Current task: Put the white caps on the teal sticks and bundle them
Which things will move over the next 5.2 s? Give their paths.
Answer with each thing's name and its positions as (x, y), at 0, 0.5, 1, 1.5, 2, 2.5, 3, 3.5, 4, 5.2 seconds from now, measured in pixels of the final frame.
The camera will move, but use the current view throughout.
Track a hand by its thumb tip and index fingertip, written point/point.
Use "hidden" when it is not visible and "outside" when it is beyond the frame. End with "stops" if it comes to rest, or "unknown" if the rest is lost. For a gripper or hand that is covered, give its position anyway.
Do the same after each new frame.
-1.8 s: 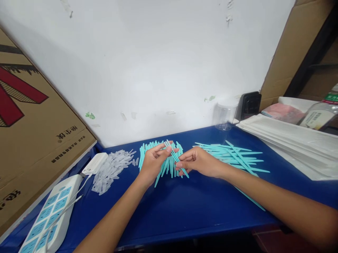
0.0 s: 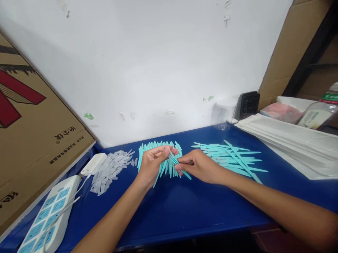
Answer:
bunch of teal sticks: (180, 166) (181, 164) (183, 158) (185, 153) (185, 154) (184, 156) (180, 172) (180, 170) (188, 160) (188, 160)
small bunch of white caps: (170, 153) (169, 151) (135, 137) hidden hidden hidden hidden hidden hidden hidden
left hand: (171, 149)/(174, 148) (171, 148)/(174, 147) (135, 133)/(136, 132) (127, 148)/(125, 149) (123, 157)/(123, 154) (148, 142)/(147, 143) (175, 154)/(174, 162) (174, 153)/(174, 156) (168, 151)/(169, 151) (176, 162)/(178, 164)

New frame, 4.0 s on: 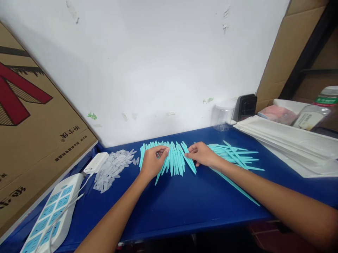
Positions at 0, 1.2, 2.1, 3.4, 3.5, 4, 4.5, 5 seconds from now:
bunch of teal sticks: hidden hidden (207, 146) (200, 142) (196, 140) (181, 151) (183, 155) (183, 161)
left hand: (169, 149)/(170, 150) (178, 161)/(179, 162) (177, 160)/(178, 163) (177, 159)/(178, 161) (177, 159)/(179, 158) (175, 149)/(177, 154) (172, 148)/(174, 149) (175, 150)/(177, 152)
right hand: (182, 157)/(188, 154) (185, 156)/(185, 151) (207, 151)/(206, 145) (202, 143)/(203, 143) (198, 142)/(201, 143) (182, 152)/(187, 155) (180, 152)/(185, 155) (178, 156)/(187, 163)

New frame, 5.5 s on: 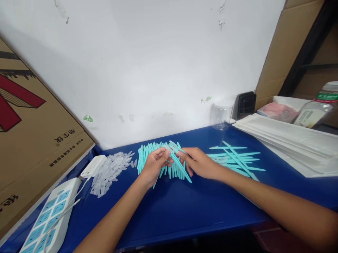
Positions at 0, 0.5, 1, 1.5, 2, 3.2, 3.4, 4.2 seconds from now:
bunch of teal sticks: (180, 164) (179, 162) (180, 163) (183, 169) (185, 172) (187, 172) (185, 169) (180, 164)
left hand: (171, 151)/(172, 155) (171, 151)/(172, 153) (174, 153)/(174, 153) (176, 155)/(178, 151) (177, 157)/(179, 151) (177, 159)/(178, 156) (174, 157)/(175, 154) (171, 152)/(176, 150)
right hand: (177, 154)/(183, 164) (177, 151)/(182, 159) (177, 149)/(182, 156) (174, 154)/(181, 161) (176, 156)/(181, 163) (195, 149)/(199, 151) (185, 146)/(191, 154) (174, 165)/(178, 175)

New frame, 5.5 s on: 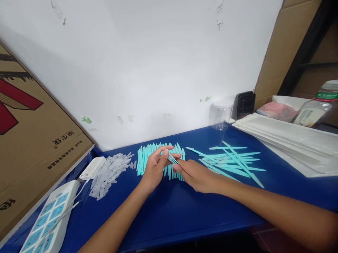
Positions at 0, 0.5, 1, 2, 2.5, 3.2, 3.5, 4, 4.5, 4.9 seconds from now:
bunch of teal sticks: (177, 164) (175, 170) (176, 165) (175, 163) (176, 164) (174, 168) stops
small bunch of white caps: hidden hidden hidden hidden hidden (163, 151) (165, 153) (167, 156) stops
left hand: (169, 150)/(175, 147) (168, 151)/(173, 147) (167, 150)/(173, 151) (163, 147)/(168, 145) (167, 150)/(171, 147) (163, 147)/(167, 146) (166, 149)/(170, 147) (170, 153)/(172, 148) (174, 160)/(176, 149) (175, 159)/(177, 149)
right hand: (174, 166)/(181, 175) (171, 170)/(175, 181) (169, 171)/(177, 180) (176, 154)/(175, 157) (172, 162)/(170, 158) (170, 166)/(173, 169) (170, 172)/(171, 180) (170, 175)/(172, 180) (169, 178)/(176, 182) (169, 179)/(174, 183)

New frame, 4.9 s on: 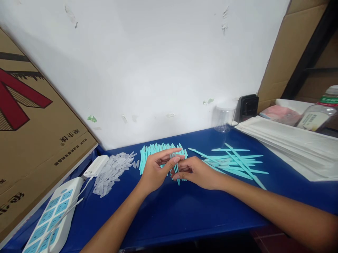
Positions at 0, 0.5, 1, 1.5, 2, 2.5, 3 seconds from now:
bunch of teal sticks: (176, 169) (176, 171) (176, 171) (177, 171) (181, 159) (186, 161) (185, 164)
small bunch of white caps: (173, 155) (171, 153) (171, 154) (169, 152) (143, 141) hidden hidden
left hand: (179, 158)/(181, 149) (177, 155)/(180, 154) (176, 155)/(181, 155) (174, 152)/(179, 153) (148, 139)/(149, 140) (131, 147)/(128, 149) (128, 149)/(124, 152)
right hand: (173, 178)/(178, 182) (175, 179)/(176, 183) (173, 176)/(173, 182) (173, 175)/(177, 183) (177, 165)/(184, 173) (181, 159)/(185, 166) (177, 162)/(188, 161)

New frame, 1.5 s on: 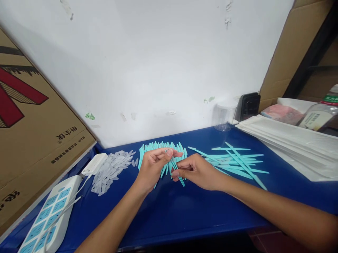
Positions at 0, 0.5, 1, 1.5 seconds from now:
bunch of teal sticks: (177, 170) (181, 158) (186, 160) (185, 163)
small bunch of white caps: (168, 151) (142, 139) hidden hidden
left hand: (173, 151)/(179, 152) (147, 137)/(148, 138) (130, 145)/(127, 147) (126, 147)/(123, 150)
right hand: (173, 174)/(177, 182) (177, 164)/(183, 172) (180, 157)/(185, 165) (177, 160)/(188, 160)

